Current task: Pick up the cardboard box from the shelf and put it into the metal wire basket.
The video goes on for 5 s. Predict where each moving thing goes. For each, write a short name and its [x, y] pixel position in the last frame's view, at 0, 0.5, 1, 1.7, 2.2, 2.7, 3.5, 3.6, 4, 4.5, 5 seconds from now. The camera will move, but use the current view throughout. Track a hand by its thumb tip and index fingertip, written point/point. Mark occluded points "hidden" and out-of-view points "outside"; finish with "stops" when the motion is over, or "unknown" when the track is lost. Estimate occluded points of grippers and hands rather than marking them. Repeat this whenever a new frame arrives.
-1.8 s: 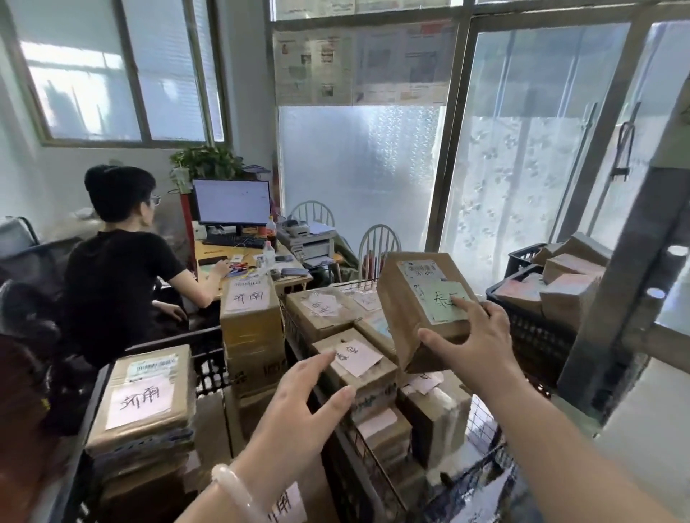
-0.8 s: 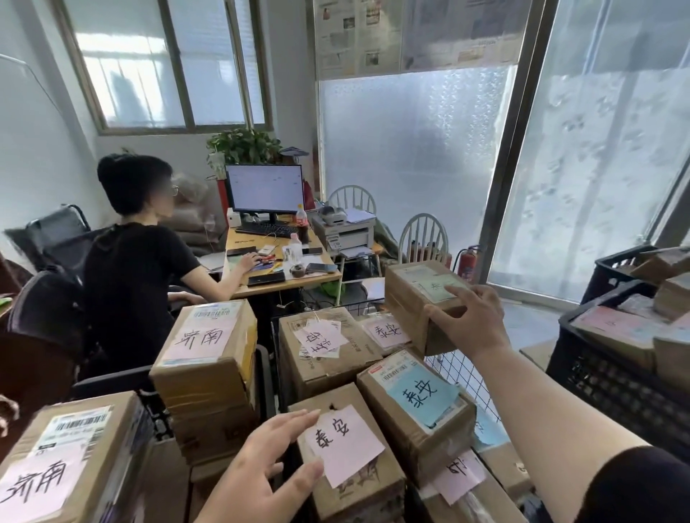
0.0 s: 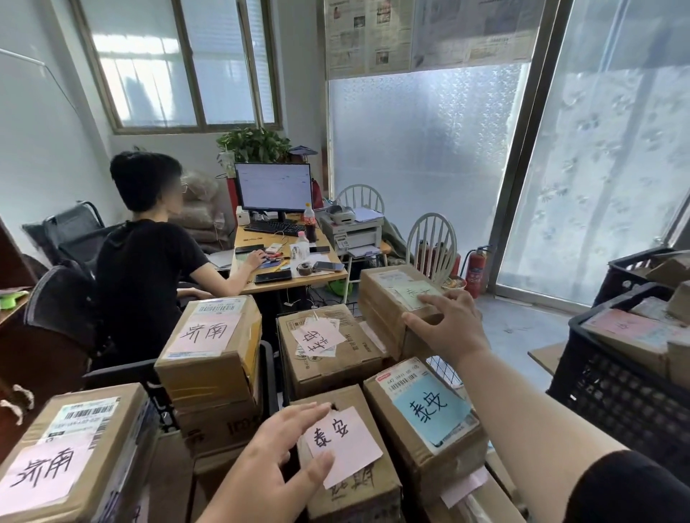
left hand: [336, 451]/[335, 398] [344, 438]/[344, 396] outside/[409, 416] unknown
right hand: [403, 315]/[418, 297] [389, 331]/[416, 291] outside/[500, 414] unknown

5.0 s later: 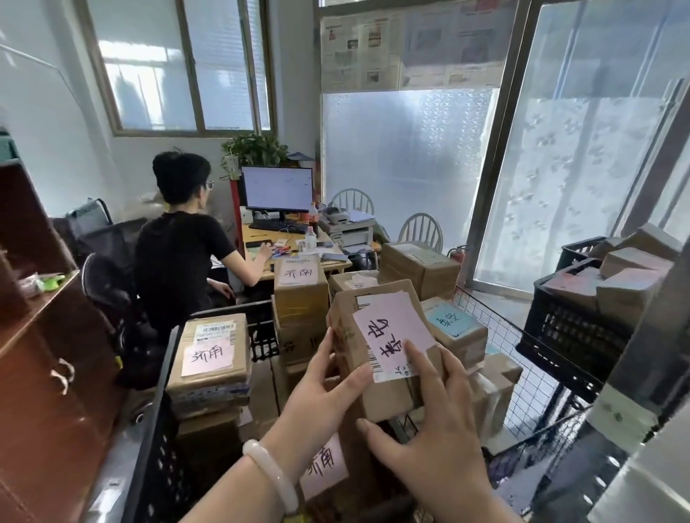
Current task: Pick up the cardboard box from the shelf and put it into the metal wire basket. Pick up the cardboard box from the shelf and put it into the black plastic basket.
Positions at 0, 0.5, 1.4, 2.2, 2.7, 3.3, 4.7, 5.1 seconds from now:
red-taped cardboard box with pink note: [385, 347] [411, 304] [401, 315] stops
plain cardboard box with green 济南 note: outside outside outside outside outside hidden [305, 473] [238, 457]
left hand: [378, 368]/[334, 318] [363, 334]/[345, 309] [508, 433]/[502, 356] outside outside unknown
right hand: [359, 435]/[405, 342] [410, 330]/[428, 288] [515, 479]/[531, 393] outside outside unknown

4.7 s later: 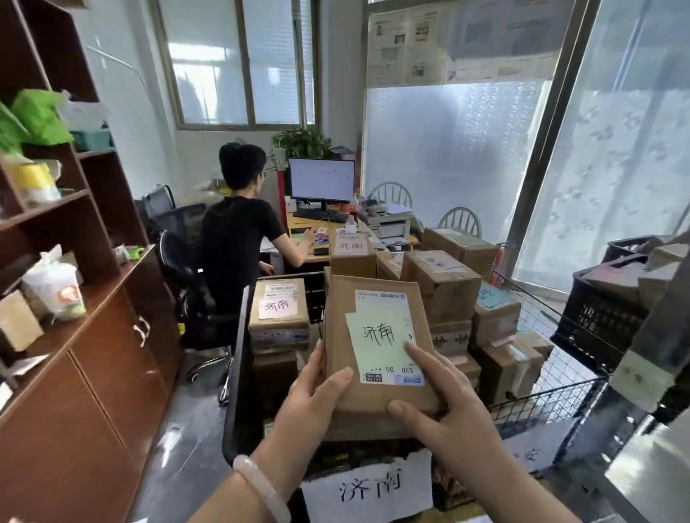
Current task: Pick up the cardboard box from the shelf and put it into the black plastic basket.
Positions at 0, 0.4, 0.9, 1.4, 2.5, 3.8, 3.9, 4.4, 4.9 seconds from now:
plain cardboard box with green 济南 note: [377, 350] [313, 362] [282, 376] [281, 396] hidden [271, 387] stops
cartoon-printed cardboard box with blue note: outside outside outside outside outside outside [675, 465] [563, 425] [415, 349]
left hand: [352, 371]/[328, 335] [293, 371]/[276, 353] [278, 390]/[251, 355] [276, 410]/[259, 354] outside outside/[659, 435] [684, 494]/[616, 406] [609, 458]/[495, 381] [393, 359]/[350, 324]
right hand: [394, 415]/[409, 344] [331, 393]/[335, 338] [302, 407]/[301, 364] [296, 421]/[297, 370] outside outside outside outside/[667, 451] [426, 409]/[441, 337]

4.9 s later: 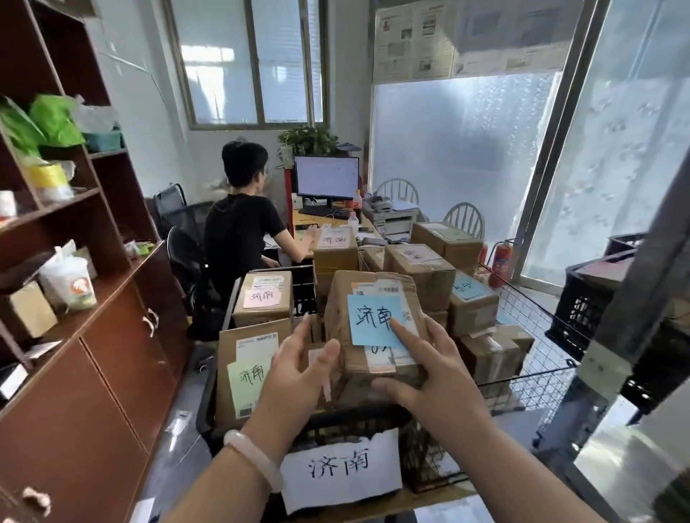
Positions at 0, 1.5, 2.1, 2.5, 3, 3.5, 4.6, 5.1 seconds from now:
cartoon-printed cardboard box with blue note: [374, 334] hidden hidden [341, 369] stops
green-taped cardboard box with blue note: outside outside outside outside [541, 396] [355, 328] [291, 277] [291, 277]
left hand: [337, 339]/[309, 309] outside outside [638, 467]/[657, 461] [558, 460]/[493, 381] [339, 356]/[304, 310] [289, 262]/[272, 225] [576, 469]/[592, 401]
right hand: [373, 387]/[390, 321] outside outside outside [577, 492]/[624, 428] [371, 396]/[387, 316] [337, 326]/[361, 278] [591, 510]/[659, 456]

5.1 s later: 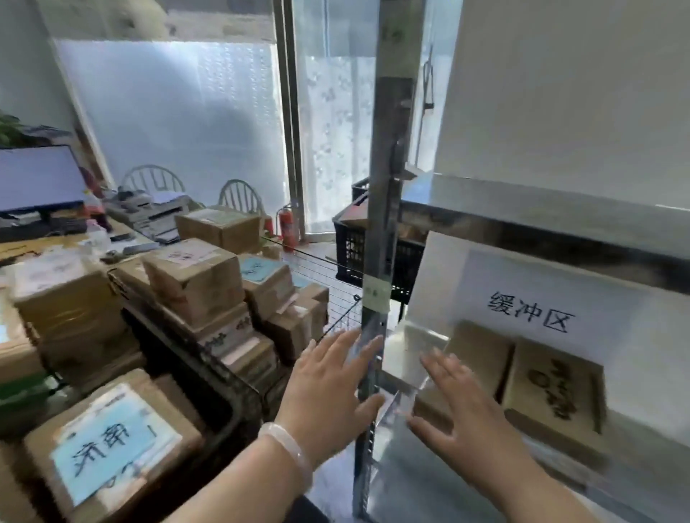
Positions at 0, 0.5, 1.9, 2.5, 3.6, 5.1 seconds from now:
flat printed cardboard box with green note: [554, 399] [554, 399] [442, 345] [273, 364] [106, 380] [85, 389]
slim cardboard box with blue note: [469, 369] [469, 369] [469, 369] [469, 369] hidden [460, 383]
left hand: [387, 390]/[379, 329] [564, 425]/[546, 371] [492, 406]/[396, 331] [287, 435]/[194, 386] [107, 368]/[9, 310] [447, 410]/[455, 404]
right hand: [404, 415]/[425, 347] [583, 438]/[608, 399] [500, 447]/[488, 353] [340, 419]/[335, 344] [259, 390]/[262, 328] [506, 422]/[491, 374]

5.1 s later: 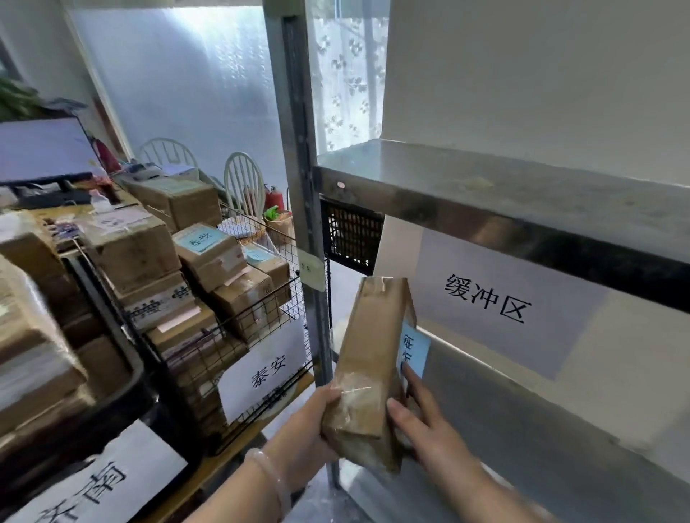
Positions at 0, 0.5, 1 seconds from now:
slim cardboard box with blue note: [373, 367] [300, 343] [104, 304]
left hand: [345, 393]/[360, 388] [274, 410]/[247, 345] outside
right hand: [383, 411]/[398, 359] [290, 418]/[316, 339] [67, 380]/[103, 267]

